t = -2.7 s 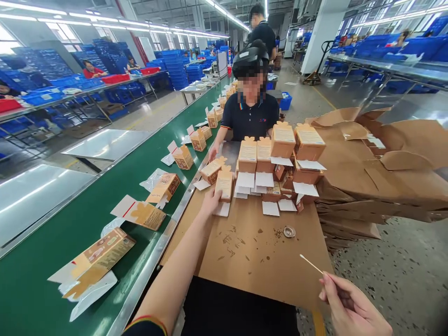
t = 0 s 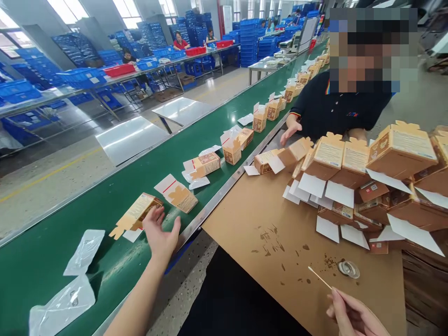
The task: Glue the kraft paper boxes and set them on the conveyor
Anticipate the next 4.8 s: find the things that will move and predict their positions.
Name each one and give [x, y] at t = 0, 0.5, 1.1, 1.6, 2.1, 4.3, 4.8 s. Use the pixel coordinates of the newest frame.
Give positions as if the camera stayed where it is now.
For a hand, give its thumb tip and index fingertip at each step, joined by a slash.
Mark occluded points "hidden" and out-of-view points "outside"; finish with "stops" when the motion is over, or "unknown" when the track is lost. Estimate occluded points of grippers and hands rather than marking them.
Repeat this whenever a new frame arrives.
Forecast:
cotton swab: [321, 279] [333, 295] [363, 297] [364, 281] [282, 266] [376, 310] [365, 282]
kraft paper box: [267, 161] [267, 161] [250, 181] [277, 226] [281, 227] [242, 167] [242, 167]
kraft paper box: hidden [295, 157] [295, 157] [295, 157] [295, 157] hidden [296, 235]
left hand: [181, 218]/[159, 210] [261, 151]/[257, 147] [249, 187]/[239, 181] [278, 241]/[270, 219] [279, 244]/[268, 220] unknown
right hand: [329, 290]/[329, 294] [346, 312]/[340, 310] [384, 319]/[369, 314] [375, 289]/[361, 289] [286, 266]/[276, 271] [397, 331]/[378, 326] [376, 290]/[360, 290]

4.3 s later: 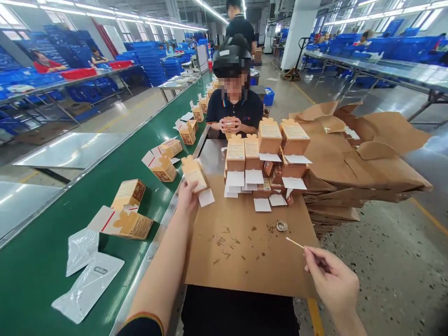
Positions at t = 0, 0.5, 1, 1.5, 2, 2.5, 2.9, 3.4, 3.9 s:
cotton swab: [297, 244] [289, 229] [246, 261] [268, 260] [271, 256] [287, 251] [280, 242] [291, 231] [269, 242]
kraft paper box: hidden [226, 229] [230, 227] [234, 245] [131, 259] [102, 250] stops
kraft paper box: hidden hidden [213, 175] [213, 175] [213, 175] [213, 175] [213, 175] [193, 223] [218, 229]
right hand: [306, 249]/[302, 253] [293, 230]/[290, 236] [249, 258]/[246, 269] [276, 262]/[272, 270] [280, 261]/[279, 265] [292, 256]/[295, 259] [290, 251]/[288, 253] [298, 235]/[296, 240] [276, 246]/[272, 251]

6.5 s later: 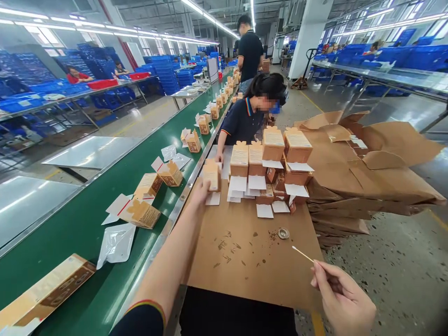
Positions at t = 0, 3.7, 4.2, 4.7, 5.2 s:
cotton swab: [304, 255] [316, 251] [289, 236] [261, 252] [250, 267]
kraft paper box: [211, 175] [156, 153] stops
kraft paper box: [239, 159] [217, 164] [228, 229] [226, 229] [226, 237]
left hand: [214, 178]/[212, 178] [213, 181]/[216, 174] [227, 239]/[223, 227] [229, 241]/[224, 227] [231, 254]/[224, 231]
right hand: [313, 265]/[310, 268] [323, 258]/[321, 260] [297, 239]/[292, 245] [271, 256]/[266, 261] [258, 268]/[253, 276]

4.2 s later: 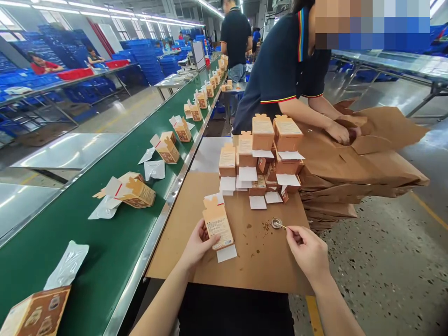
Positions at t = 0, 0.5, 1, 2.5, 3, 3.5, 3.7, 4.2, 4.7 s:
cotton swab: [282, 226] [255, 243] [244, 258] hidden hidden hidden [290, 229] [282, 228] [236, 254]
kraft paper box: [218, 224] [215, 225] [214, 233] [130, 185] stops
kraft paper box: [227, 161] [227, 161] [227, 161] [227, 161] [228, 160] [208, 201] [211, 224] [216, 222] [215, 223]
left hand: [220, 234]/[216, 221] [222, 235]/[217, 222] [225, 247]/[217, 225] [162, 209]/[148, 204] [227, 159]/[220, 163] [206, 207]/[212, 197] [212, 231]/[213, 219] [221, 235]/[213, 222] [222, 236]/[212, 223]
right hand: [290, 228]/[285, 233] [264, 246]/[260, 252] [252, 258]/[248, 267] unknown

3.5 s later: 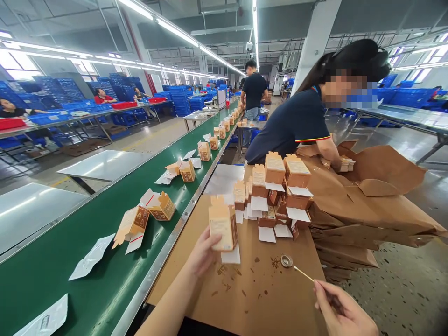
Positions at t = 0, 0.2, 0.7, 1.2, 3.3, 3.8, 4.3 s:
cotton swab: hidden [301, 268] [293, 267] [242, 291] hidden hidden [313, 304]
kraft paper box: [222, 226] [222, 250] [226, 249] [225, 249] [155, 215] stops
kraft paper box: [239, 194] [239, 194] [239, 194] [239, 194] [239, 194] [239, 194] [230, 197]
left hand: [219, 231]/[224, 223] [221, 258]/[221, 247] [229, 265]/[220, 249] [230, 266]/[220, 250] [166, 235]/[128, 229] [223, 199]/[220, 199] [234, 200]/[231, 200]

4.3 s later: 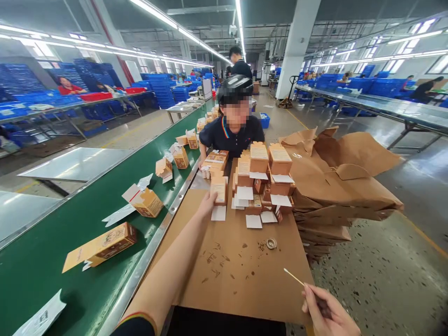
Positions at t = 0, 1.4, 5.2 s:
cotton swab: [295, 277] [245, 275] [298, 263]
kraft paper box: [218, 189] [227, 242] [169, 185]
kraft paper box: [244, 171] [244, 171] [216, 231]
left hand: [222, 191]/[219, 192] [231, 258]/[224, 240] [215, 244]/[212, 227]
right hand: [305, 289]/[301, 292] [248, 274]/[243, 283] [304, 268]/[300, 271]

